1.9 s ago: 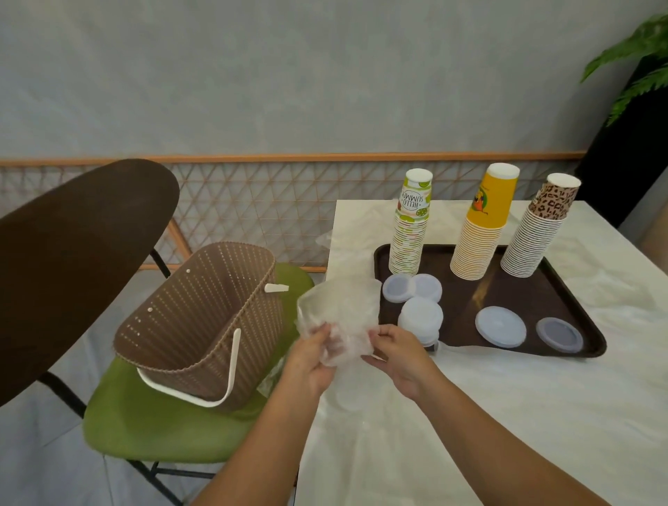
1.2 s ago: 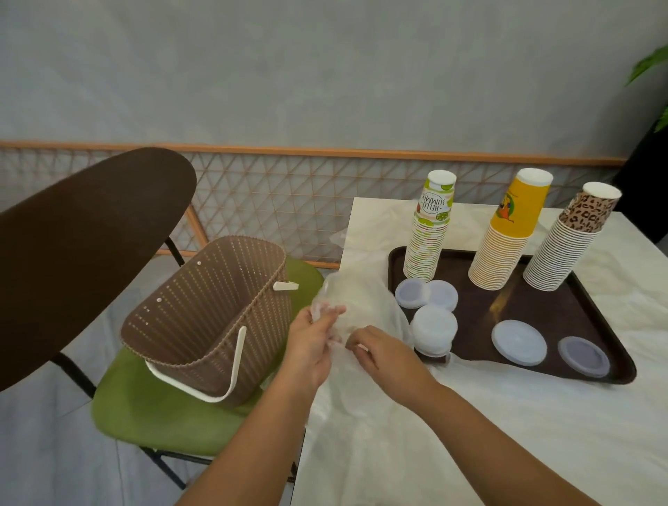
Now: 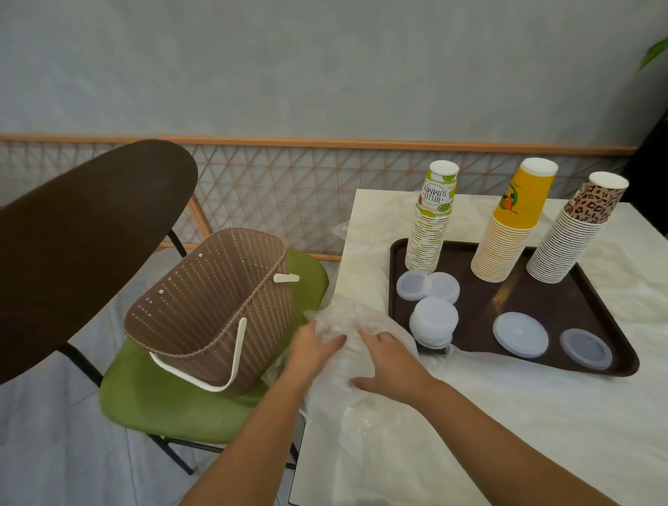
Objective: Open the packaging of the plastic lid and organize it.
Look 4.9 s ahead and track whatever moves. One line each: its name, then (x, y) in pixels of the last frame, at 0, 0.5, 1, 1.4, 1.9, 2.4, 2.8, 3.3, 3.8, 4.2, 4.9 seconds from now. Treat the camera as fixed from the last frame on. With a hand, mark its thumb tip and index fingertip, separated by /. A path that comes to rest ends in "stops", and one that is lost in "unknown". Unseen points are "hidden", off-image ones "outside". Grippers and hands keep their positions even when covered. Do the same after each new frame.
clear plastic bag: (350, 349) (351, 349) (359, 344) (363, 352) (362, 352) (360, 363) (364, 373) (361, 360) (368, 361) stops
stack of wide white lids: (360, 360) (360, 347) (368, 349) (371, 340) (375, 350) (376, 351) (381, 354) (373, 344) (383, 343) stops
stack of wide white lids: (336, 363) (338, 355) (344, 353) (344, 357) (350, 362) (341, 366) (344, 368) (344, 353) (340, 354) (346, 359) (348, 357)
left hand: (346, 334)/(333, 328) (346, 318)/(349, 320) (344, 306)/(340, 307) (334, 317)/(298, 307) (340, 347)/(328, 334) (314, 360)/(321, 351) (322, 362)/(323, 358) (364, 346)/(343, 326) (363, 359)/(340, 331) (365, 358)/(364, 338) (366, 362)/(364, 333)
right hand: (346, 376)/(356, 319) (344, 367)/(355, 310) (356, 378)/(358, 309) (360, 329)/(364, 317) (363, 323)/(369, 326) (381, 331)/(374, 329) (395, 330)/(385, 329) (362, 351)/(364, 322) (379, 345)/(368, 324) (360, 351)/(370, 323) (362, 348)/(369, 327)

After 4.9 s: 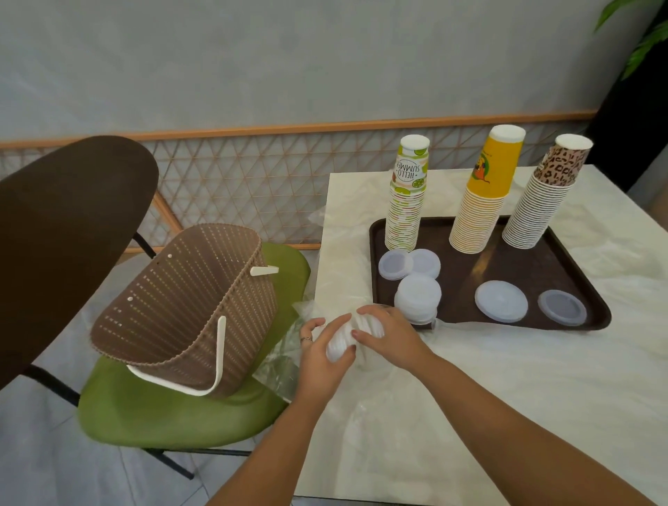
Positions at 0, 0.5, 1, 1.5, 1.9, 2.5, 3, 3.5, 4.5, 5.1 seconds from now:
clear plastic bag: (353, 344) (353, 344) (353, 344) (353, 344) (353, 344) (353, 344) (353, 344) (379, 324) (365, 338) (366, 348)
stack of wide white lids: (366, 326) (386, 322) (403, 311) (478, 274) (502, 283) (498, 291) (504, 293) stops
stack of wide white lids: (337, 343) (347, 337) (339, 337) (328, 358) (328, 358) (328, 358) (328, 358) (353, 331) (347, 342) (357, 313)
left hand: (354, 346)/(350, 318) (369, 341)/(354, 316) (375, 328)/(357, 306) (462, 252)/(460, 258) (513, 262)/(480, 267) (492, 275)/(475, 277) (494, 269)/(467, 255) (376, 308)/(363, 292) (386, 353)/(337, 323) (365, 308)/(339, 282)
right hand: (350, 332)/(355, 311) (386, 334)/(388, 304) (408, 310)/(416, 277) (472, 290)/(482, 247) (506, 281)/(509, 263) (507, 281)/(522, 260) (511, 273)/(520, 254) (403, 312)/(398, 295) (377, 334)/(362, 322) (373, 314)/(364, 303)

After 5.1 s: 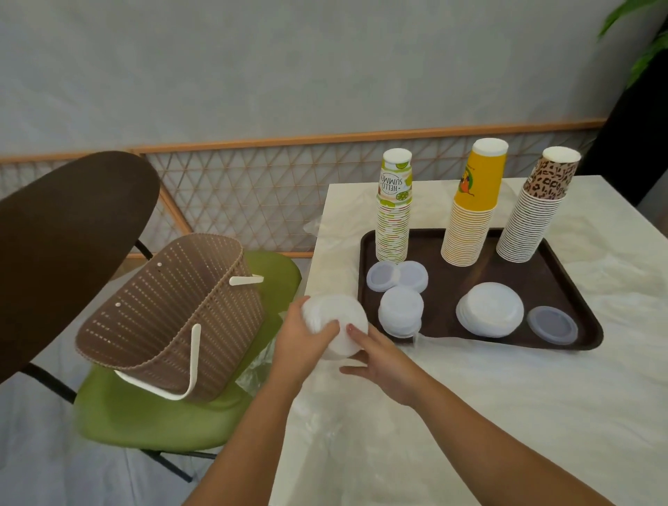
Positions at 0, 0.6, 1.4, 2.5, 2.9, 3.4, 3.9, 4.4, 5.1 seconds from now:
clear plastic bag: (344, 370) (344, 370) hidden (358, 351) (351, 340) (356, 311) (442, 306) (570, 345) (665, 370)
stack of wide white lids: (336, 323) (454, 257) (467, 262) stops
left hand: (337, 319)/(314, 293) (449, 235)/(430, 244) (458, 245)/(448, 252) (387, 379)/(368, 354) (355, 359)/(344, 356) (358, 290)/(371, 288) (340, 261)/(358, 285) (525, 249)/(499, 238) (577, 221)/(576, 240)
right hand: (344, 326)/(339, 315) (463, 234)/(460, 251) (476, 242)/(475, 247) (365, 342)/(362, 322) (348, 323)/(339, 299) (375, 281)/(373, 283) (570, 264)/(556, 267) (646, 257)/(648, 263) outside

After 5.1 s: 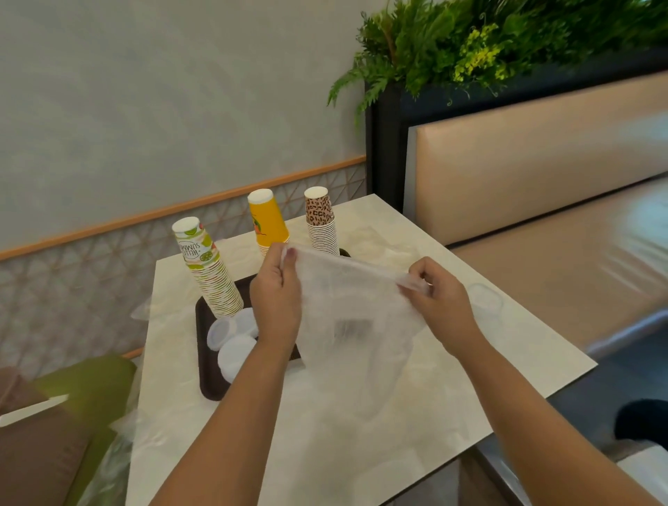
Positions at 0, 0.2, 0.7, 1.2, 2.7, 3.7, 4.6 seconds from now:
clear plastic bag: (353, 329) (348, 336) (372, 312) (366, 333) (377, 393) (384, 388) (363, 391)
left hand: (289, 247)/(298, 259) (291, 245)/(299, 263) (372, 323)/(368, 299) (299, 322)/(295, 313) (368, 393)/(347, 385) (368, 378)/(349, 356) (334, 359)/(322, 346)
right hand: (397, 285)/(413, 287) (391, 298)/(405, 284) (406, 265)/(409, 268) (438, 323)/(419, 308) (399, 361)/(399, 341) (406, 361)/(401, 344) (409, 352)/(401, 339)

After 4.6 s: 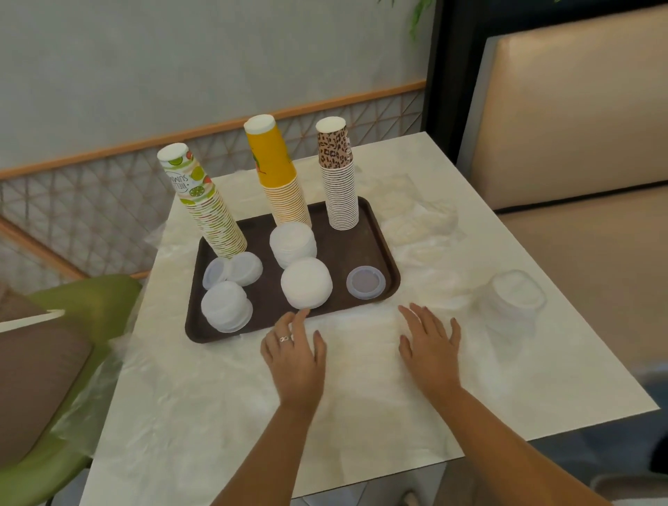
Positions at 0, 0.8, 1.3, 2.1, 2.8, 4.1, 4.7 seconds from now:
clear plastic bag: (511, 304) (518, 294) (485, 237) (162, 333) (89, 369) (41, 391) (88, 376)
stack of small white lids: (514, 299) (518, 290) (485, 234) (158, 333) (68, 383) (43, 399) (77, 401)
left hand: (312, 330)/(305, 312) (518, 280)/(508, 280) (495, 239)/(471, 213) (189, 349)/(190, 288) (119, 383)/(128, 348) (54, 348)/(58, 357) (96, 386)/(94, 375)
right hand: (406, 336)/(403, 317) (493, 306)/(527, 266) (484, 257)/(516, 204) (201, 289)/(212, 299) (98, 339)/(100, 327) (78, 343)/(80, 354) (130, 328)/(110, 327)

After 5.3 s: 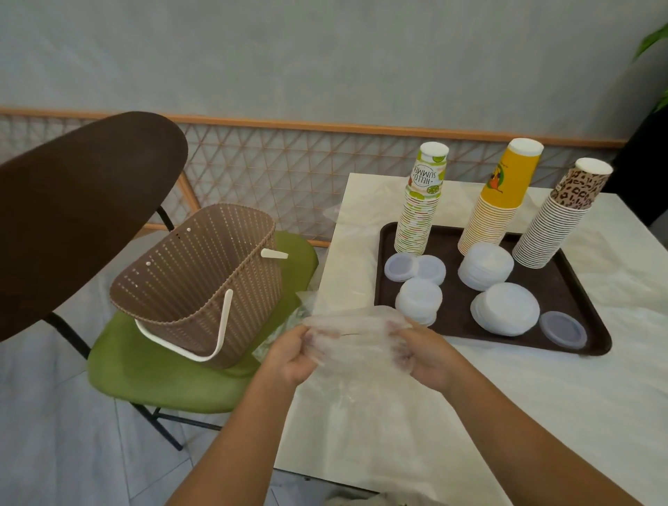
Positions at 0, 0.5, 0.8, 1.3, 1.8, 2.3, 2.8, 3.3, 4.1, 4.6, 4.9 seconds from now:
clear plastic bag: (355, 342) (362, 344) (350, 332) (358, 344) (359, 353) (358, 340) (358, 334) (357, 340) (360, 358) stops
stack of small white lids: (353, 355) (352, 355) (344, 354) (348, 356) (352, 364) (353, 361) (348, 353) (338, 349) (348, 356) (336, 310) (393, 294)
left hand: (313, 331)/(334, 330) (346, 348)/(336, 330) (325, 320)/(331, 314) (331, 331)/(331, 330) (318, 347)/(322, 353) (313, 346)/(309, 327) (348, 339)/(326, 319) (358, 364)/(347, 334) (356, 371)/(337, 325) (346, 316)/(318, 283) (405, 312)/(381, 268)
right hand: (382, 327)/(376, 322) (381, 323)/(369, 318) (349, 337)/(351, 297) (367, 337)/(368, 338) (377, 329)/(367, 334) (380, 334)/(382, 337) (379, 343)/(365, 318) (370, 352)/(367, 314) (373, 363)/(368, 345) (378, 338)/(377, 328) (430, 281)/(408, 277)

